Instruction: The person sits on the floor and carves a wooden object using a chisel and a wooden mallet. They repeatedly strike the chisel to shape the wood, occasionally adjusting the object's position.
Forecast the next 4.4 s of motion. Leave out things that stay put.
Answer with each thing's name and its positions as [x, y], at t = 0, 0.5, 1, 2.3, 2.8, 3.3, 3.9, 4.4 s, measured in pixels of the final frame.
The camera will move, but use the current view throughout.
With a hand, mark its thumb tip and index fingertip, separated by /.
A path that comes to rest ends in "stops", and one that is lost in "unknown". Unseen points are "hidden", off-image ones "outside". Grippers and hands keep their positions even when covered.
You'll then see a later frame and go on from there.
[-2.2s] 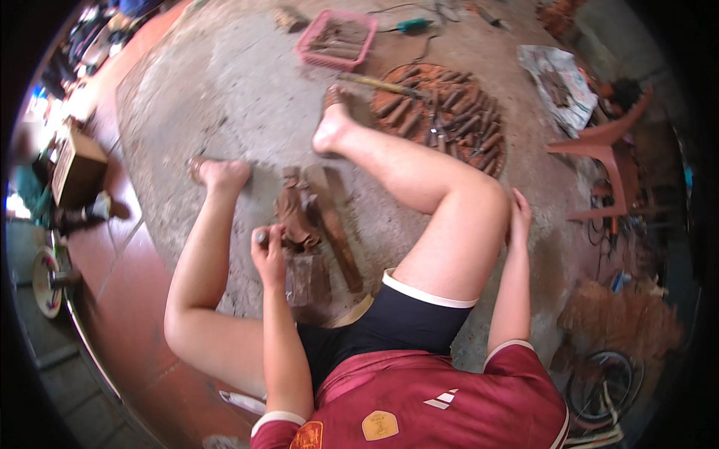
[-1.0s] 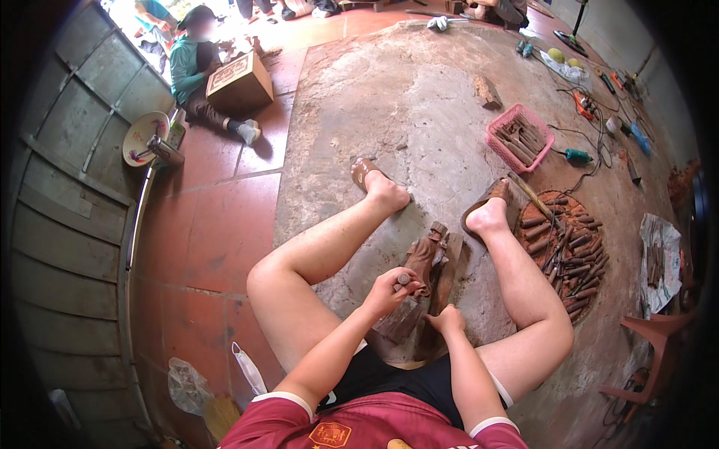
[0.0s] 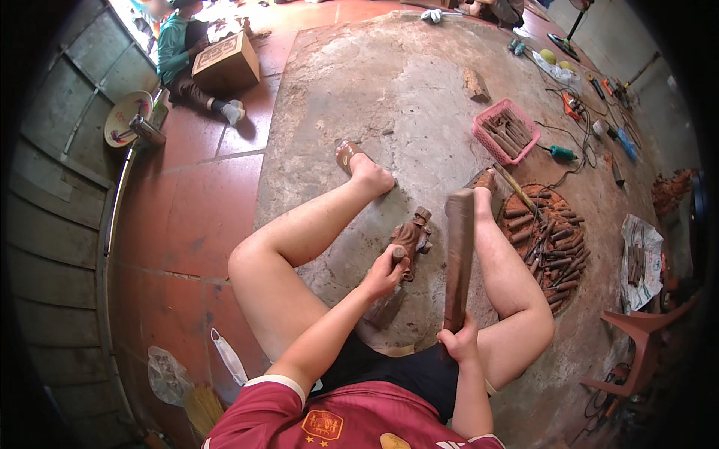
wood-handled chisel: [399, 256] [402, 254] [389, 246] [398, 259] [395, 271] [390, 269] [390, 258] [392, 256]
long flat wooden mallet: [457, 267] [436, 264] [435, 269] [434, 258] [430, 262] [429, 263] [429, 262] [417, 258]
left hand: [406, 259]/[404, 254] [407, 263]/[407, 258] [398, 257]/[400, 248] [407, 268]/[407, 259] [406, 277]/[408, 267] [402, 271]/[407, 260] [399, 262]/[404, 252] [404, 259]/[405, 250]
right hand: [442, 329]/[446, 308] [446, 326]/[453, 313] [442, 333]/[448, 322] [445, 332]/[457, 295] [442, 339]/[454, 301] [441, 340]/[452, 303] [442, 335]/[451, 302] [438, 329]/[441, 292]

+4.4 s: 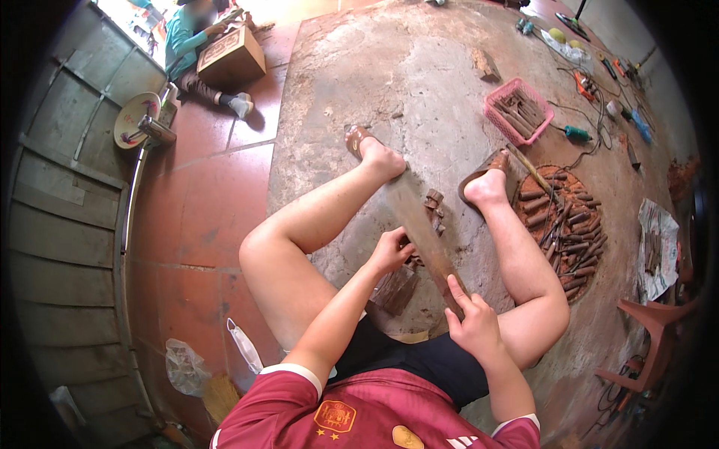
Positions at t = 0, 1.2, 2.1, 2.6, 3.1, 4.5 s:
wood-handled chisel: [404, 240] [405, 223] [402, 220] [404, 224] [404, 228] [394, 227]
long flat wooden mallet: [427, 241] [432, 206] [430, 213] [427, 225] [447, 223] [453, 252]
left hand: [416, 243]/[418, 234] [415, 228]/[416, 221] [410, 230]/[413, 221] [407, 236]/[402, 226] [377, 227]/[370, 216] [404, 241]/[401, 229]
right hand: [451, 314]/[453, 276] [458, 272]/[460, 230] [455, 283]/[456, 241] [449, 295]/[456, 258] [454, 295]/[467, 258] [446, 285]/[458, 259]

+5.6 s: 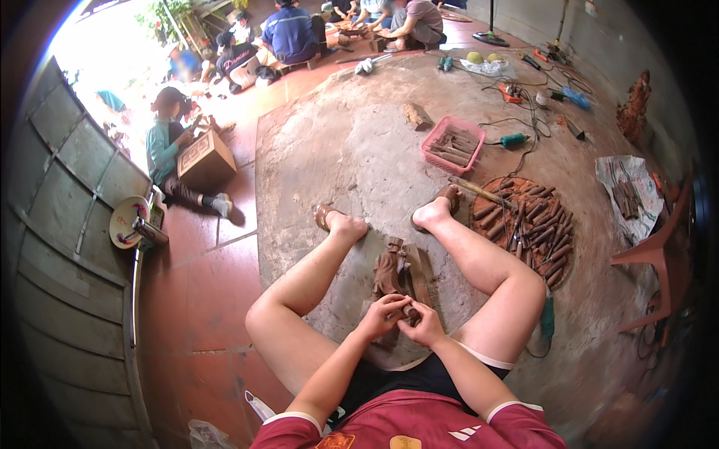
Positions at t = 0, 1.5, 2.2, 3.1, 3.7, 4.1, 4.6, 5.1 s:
wood-handled chisel: [410, 313] [424, 305] [424, 306] [427, 301] stops
left hand: [402, 315]/[410, 298] [315, 310]/[313, 268] [338, 289]/[331, 262] [404, 334]/[379, 297] [389, 335]/[391, 302] [388, 340]/[390, 300] [387, 349]/[391, 302] [386, 346]/[390, 302]
right hand: [403, 318]/[408, 298] [425, 303]/[424, 299] [423, 304]/[423, 301] [433, 297]/[430, 293] stops

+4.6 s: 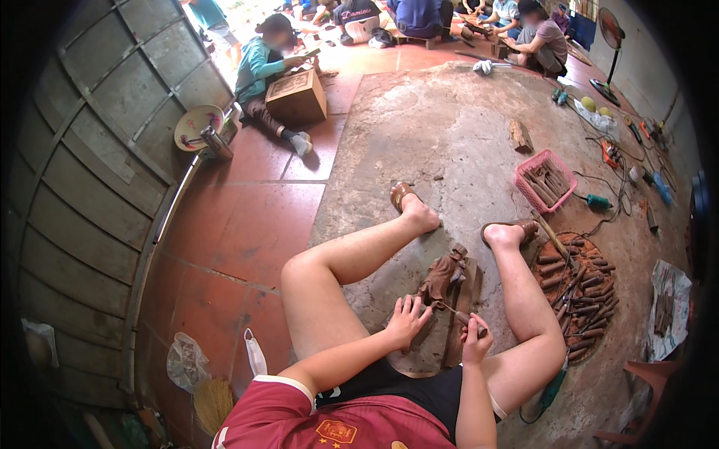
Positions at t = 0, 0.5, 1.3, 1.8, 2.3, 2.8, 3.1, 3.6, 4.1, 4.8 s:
wood-handled chisel: [464, 318] [464, 317] [464, 317] [483, 315] [485, 316] [477, 317] stops
left hand: [404, 349]/[430, 305] [404, 345]/[430, 305] [406, 344]/[430, 304] [416, 344]/[421, 297] [396, 338]/[406, 291] [415, 314]/[390, 301] [422, 318]/[389, 309] [421, 318]/[393, 305] [432, 317]/[399, 304] [411, 346]/[415, 294]
right hand: [474, 318]/[472, 313] [474, 318]/[472, 314] [476, 319]/[473, 314] [494, 319]/[490, 313] [495, 319]/[492, 313] [487, 319]/[484, 314] [486, 319]/[483, 314] [491, 319]/[486, 314] stops

